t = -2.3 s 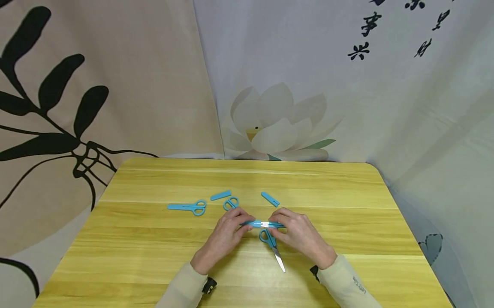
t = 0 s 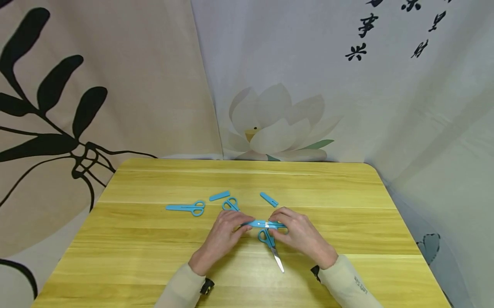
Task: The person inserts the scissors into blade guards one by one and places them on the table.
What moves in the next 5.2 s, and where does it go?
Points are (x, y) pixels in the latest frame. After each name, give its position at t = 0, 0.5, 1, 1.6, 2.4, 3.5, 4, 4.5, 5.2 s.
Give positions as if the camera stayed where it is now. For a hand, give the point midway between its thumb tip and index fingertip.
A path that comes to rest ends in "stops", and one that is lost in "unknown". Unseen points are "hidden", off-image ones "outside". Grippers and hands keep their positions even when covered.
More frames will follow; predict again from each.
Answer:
blue-handled scissors: (269, 225) (268, 225) (267, 225) (266, 225) (264, 224) (256, 229) (234, 228) (210, 231) (189, 231)
blue blade guard: (254, 224) (253, 224) (254, 224) (254, 224) (251, 224) (243, 227) (220, 226) (196, 231) (175, 230)
left hand: (250, 225) (249, 224) (249, 224) (250, 225) (247, 226) (238, 227) (217, 227) (194, 231) (173, 231)
right hand: (264, 227) (263, 227) (263, 227) (262, 227) (259, 227) (256, 223) (267, 222) (274, 222) (274, 223)

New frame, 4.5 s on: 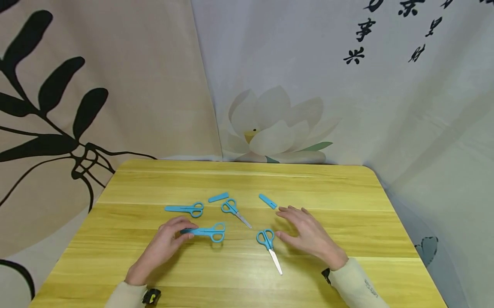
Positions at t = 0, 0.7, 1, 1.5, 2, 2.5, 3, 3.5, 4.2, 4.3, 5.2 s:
blue-handled scissors: (208, 232) (188, 232) (185, 231) stops
blue blade guard: (194, 231) (173, 230) (170, 229) (168, 226) stops
left hand: (192, 232) (172, 231) (168, 229) (168, 227) (167, 226) (169, 227) (170, 222) (182, 220) (197, 224) stops

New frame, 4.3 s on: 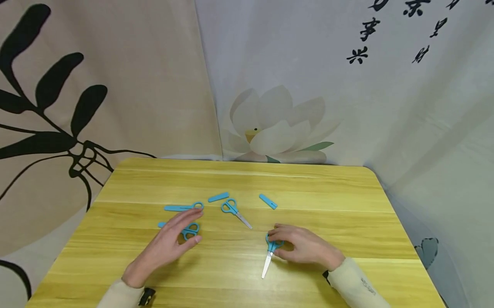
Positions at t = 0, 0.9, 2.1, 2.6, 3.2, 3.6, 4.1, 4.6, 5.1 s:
blue-handled scissors: (270, 253) (270, 253) (278, 247) (290, 245) (293, 245) (293, 245) (291, 245) (292, 246) (290, 240)
left hand: (198, 224) (199, 227) (242, 214) (256, 209) (268, 206) (267, 207) (267, 207) (267, 208) (262, 206)
right hand: (267, 245) (264, 252) (277, 248) (287, 246) (290, 247) (290, 247) (288, 247) (290, 247) (289, 242)

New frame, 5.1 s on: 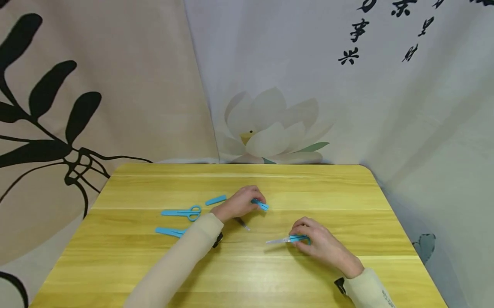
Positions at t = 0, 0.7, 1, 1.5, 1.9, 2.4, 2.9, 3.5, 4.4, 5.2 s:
blue-handled scissors: (288, 240) (285, 235) (284, 234) (282, 233) (281, 232) (280, 232) (278, 229) (276, 230) (272, 230) (269, 230)
blue blade guard: (259, 204) (255, 211) (254, 215) (250, 219) (245, 223) (242, 225) stops
left hand: (259, 207) (253, 213) (252, 217) (250, 222) (246, 225) (244, 227) (243, 229) (242, 230) (243, 230) (246, 231)
right hand: (287, 242) (284, 236) (282, 235) (281, 235) (280, 235) (278, 234) (276, 232) (275, 232) (271, 233) (268, 233)

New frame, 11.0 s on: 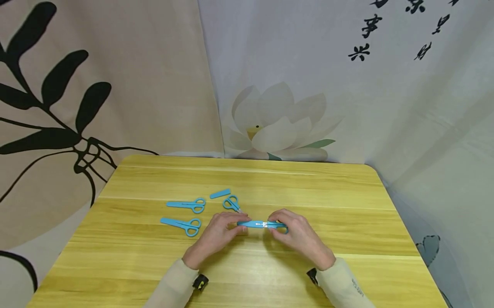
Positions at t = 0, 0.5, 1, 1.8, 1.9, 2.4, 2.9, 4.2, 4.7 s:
blue-handled scissors: (268, 225) (267, 224) (266, 224) (266, 225) (266, 225) (265, 225) (264, 225) (260, 225) (245, 225)
blue blade guard: (251, 223) (251, 223) (251, 223) (251, 223) (251, 223) (251, 223) (250, 224) (246, 225) (231, 222)
left hand: (244, 225) (245, 223) (246, 223) (245, 224) (245, 224) (246, 224) (246, 225) (246, 227) (228, 224)

